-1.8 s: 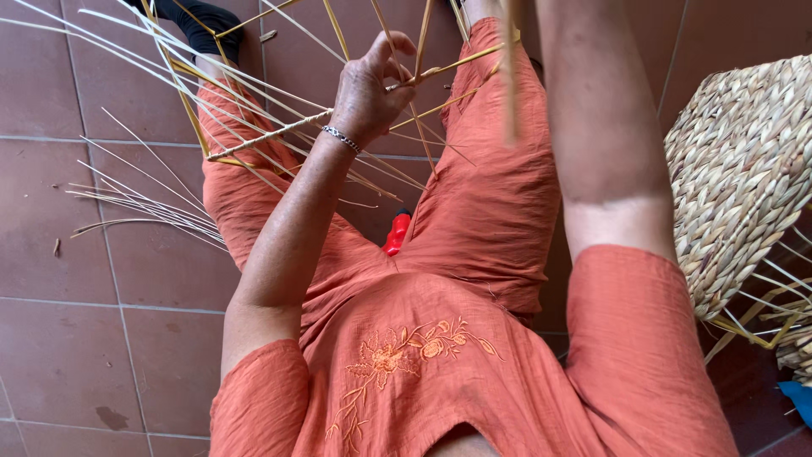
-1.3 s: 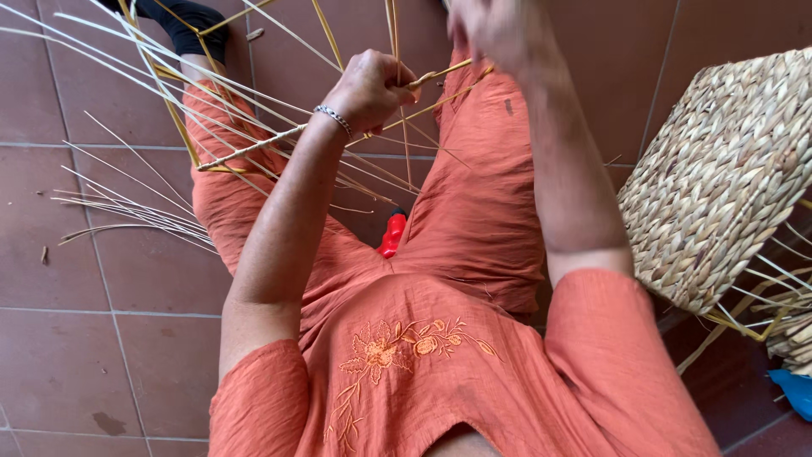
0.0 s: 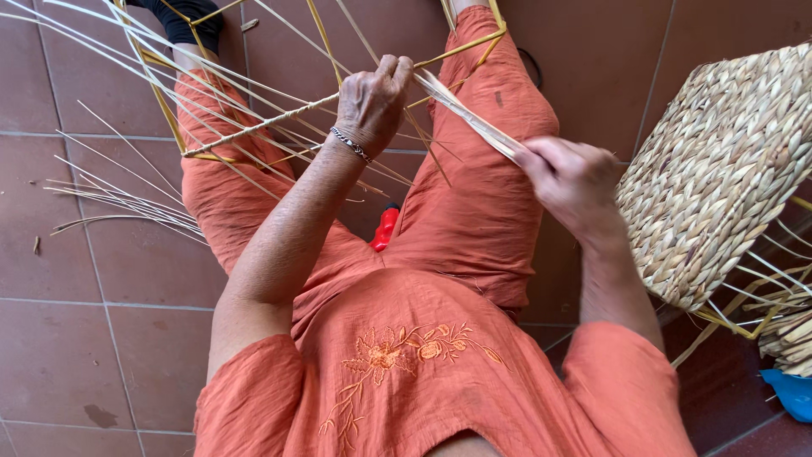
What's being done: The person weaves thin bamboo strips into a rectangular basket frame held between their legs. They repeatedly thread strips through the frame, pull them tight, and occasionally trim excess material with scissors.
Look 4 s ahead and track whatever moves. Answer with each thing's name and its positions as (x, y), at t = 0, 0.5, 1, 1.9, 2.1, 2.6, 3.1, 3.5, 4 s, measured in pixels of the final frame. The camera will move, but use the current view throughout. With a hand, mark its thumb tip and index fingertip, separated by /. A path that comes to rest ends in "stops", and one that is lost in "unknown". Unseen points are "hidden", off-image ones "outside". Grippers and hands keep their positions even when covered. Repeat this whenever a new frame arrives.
flat dried fiber strip: (488, 131) (526, 194) (432, 99) (498, 66) (502, 59) (503, 59) (508, 58) (507, 60) (497, 63)
thin bamboo sticks: hidden hidden hidden hidden hidden hidden hidden (232, 244) (211, 270)
left hand: (395, 80)/(402, 68) (392, 83)/(409, 72) (310, 108)/(308, 70) (253, 254)/(251, 260) (265, 255)/(260, 257) (247, 265)/(245, 261) (274, 235)/(268, 240) (258, 248)/(257, 253) (207, 261)/(206, 258)
right hand: (517, 151)/(525, 151) (554, 210)/(569, 186) (436, 98)/(442, 106) (499, 74)/(510, 89) (505, 71)/(515, 85) (504, 69)/(514, 85) (509, 69)/(519, 85) (506, 70)/(517, 85) (497, 72)/(508, 87)

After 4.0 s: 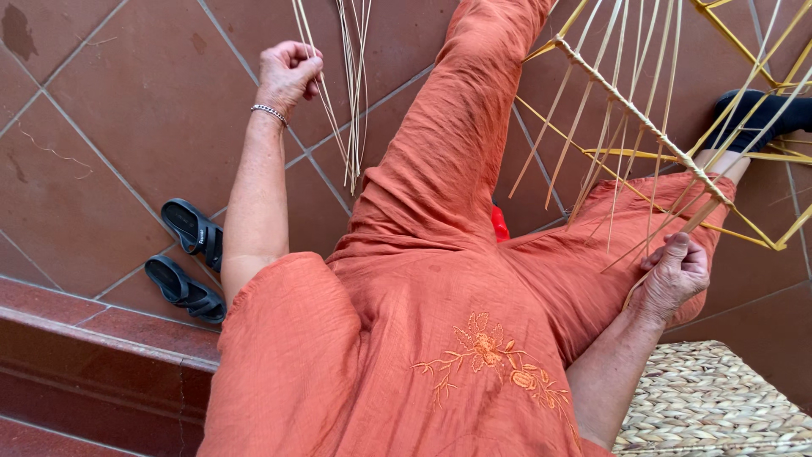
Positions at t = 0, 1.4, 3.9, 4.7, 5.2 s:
yellow wire basket frame: (691, 104) (691, 104) (631, 77) (671, 74) (659, 66)
flat dried fiber strip: (691, 225) (679, 216) (696, 153) (736, 148) (715, 128)
thin bamboo sticks: (315, 66) (309, 35) (652, 172) (678, 158) (669, 153)
left hand: (323, 56)/(323, 52) (318, 39)/(311, 32) (665, 162)/(678, 159) (678, 167)/(689, 156) (659, 163)/(667, 162)
right hand: (686, 230)/(673, 243) (664, 233)/(660, 238) (705, 172)/(713, 168) (759, 165)/(747, 123) (687, 125)/(670, 134)

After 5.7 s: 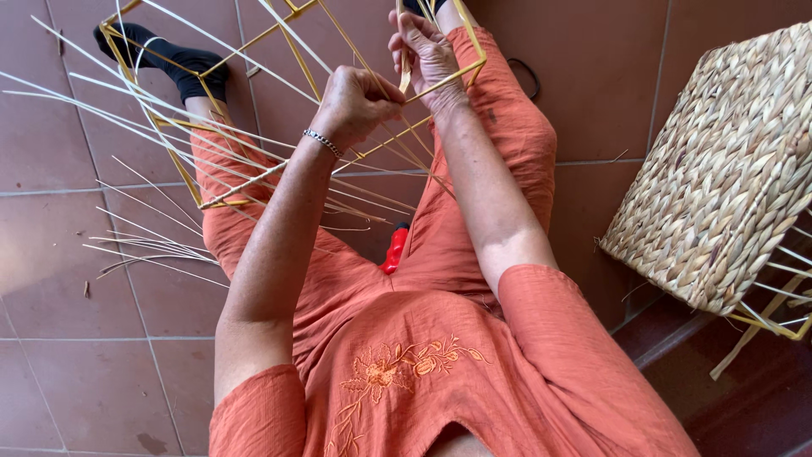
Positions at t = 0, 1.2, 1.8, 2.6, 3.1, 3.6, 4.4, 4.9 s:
flat dried fiber strip: (405, 63) (386, 141) (405, 125) (514, 111) hidden hidden (442, 115) (434, 90)
thin bamboo sticks: (387, 99) (395, 99) (390, 96) (389, 108) (387, 121) (382, 114) stops
left hand: (396, 109)/(400, 97) (395, 101)/(393, 96) (388, 98)/(397, 93) (404, 106)/(399, 84) (404, 104)/(398, 87) (406, 102)/(413, 97) (407, 107)/(406, 79) (408, 99)/(402, 78)
right hand: outside (404, 134)/(400, 109) (417, 126)/(419, 129) (502, 117)/(511, 107) unknown

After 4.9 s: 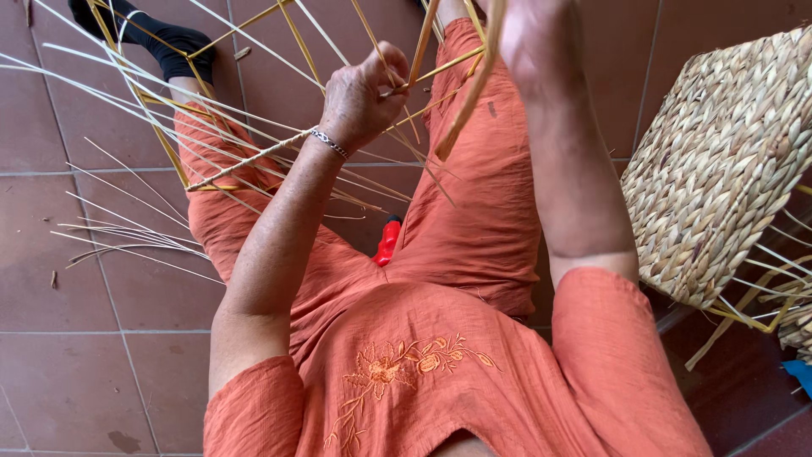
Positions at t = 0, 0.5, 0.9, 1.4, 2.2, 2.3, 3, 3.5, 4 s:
yellow wire basket frame: (285, 83) (286, 84) (287, 83) (304, 87) stops
flat dried fiber strip: (432, 81) (424, 52) (416, 132) (463, 106) (558, 117) (556, 95) (530, 36) (525, 40) (520, 42)
left hand: (406, 89)/(401, 66) (409, 96)/(413, 90) (402, 94)/(405, 62) (309, 119)/(311, 99) (227, 271)/(228, 270) (231, 275)/(234, 273) (269, 285)/(263, 285) (288, 261)/(285, 264) (249, 272)/(231, 279)

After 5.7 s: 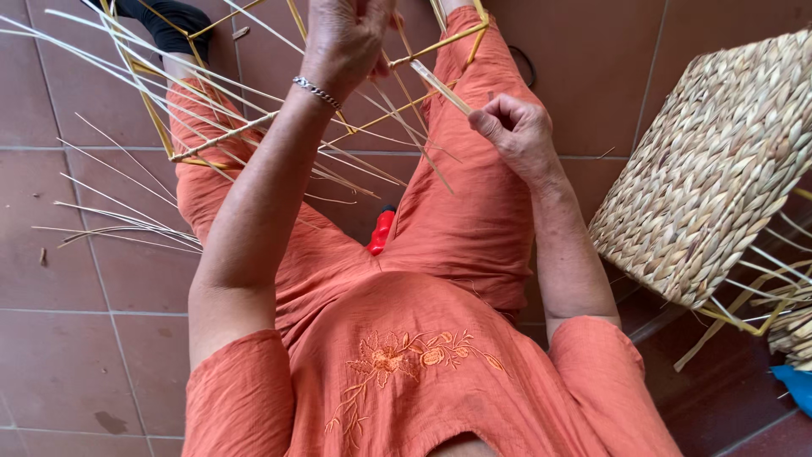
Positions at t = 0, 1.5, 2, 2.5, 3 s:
flat dried fiber strip: (450, 95) hidden (419, 80) (379, 108) (434, 90)
left hand: outside/(397, 17) (407, 58)/(407, 40) (405, 59)/(410, 53) (406, 57)/(409, 45) (407, 53)/(416, 45)

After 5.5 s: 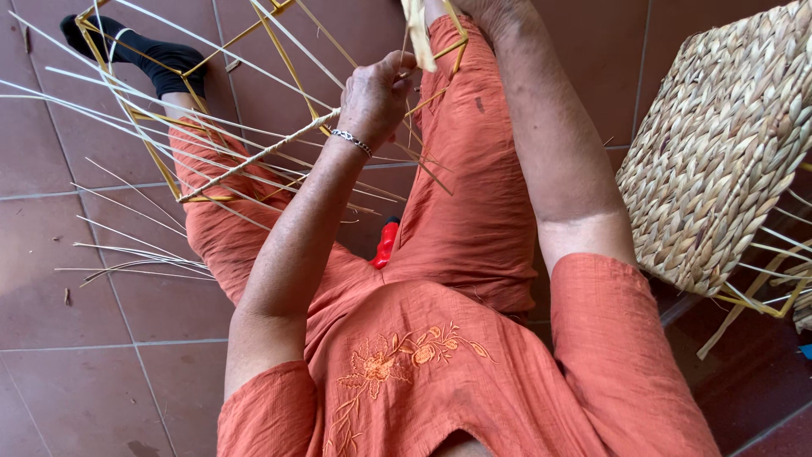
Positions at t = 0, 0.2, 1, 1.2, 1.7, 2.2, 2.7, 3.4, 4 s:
yellow wire basket frame: (269, 86) (269, 87) (284, 94) stops
flat dried fiber strip: hidden (399, 30) (493, 89) (515, 84) (525, 106) (507, 16) outside outside (515, 12)
thin bamboo sticks: hidden hidden hidden hidden hidden hidden hidden (250, 274) (242, 290)
left hand: (409, 76)/(415, 63) (410, 80)/(421, 73) (300, 118)/(279, 72) (195, 168)/(185, 151) (237, 268)/(234, 263) (249, 291)/(253, 288) (266, 268)/(257, 281) (273, 265)/(268, 268) (247, 289)/(244, 283)

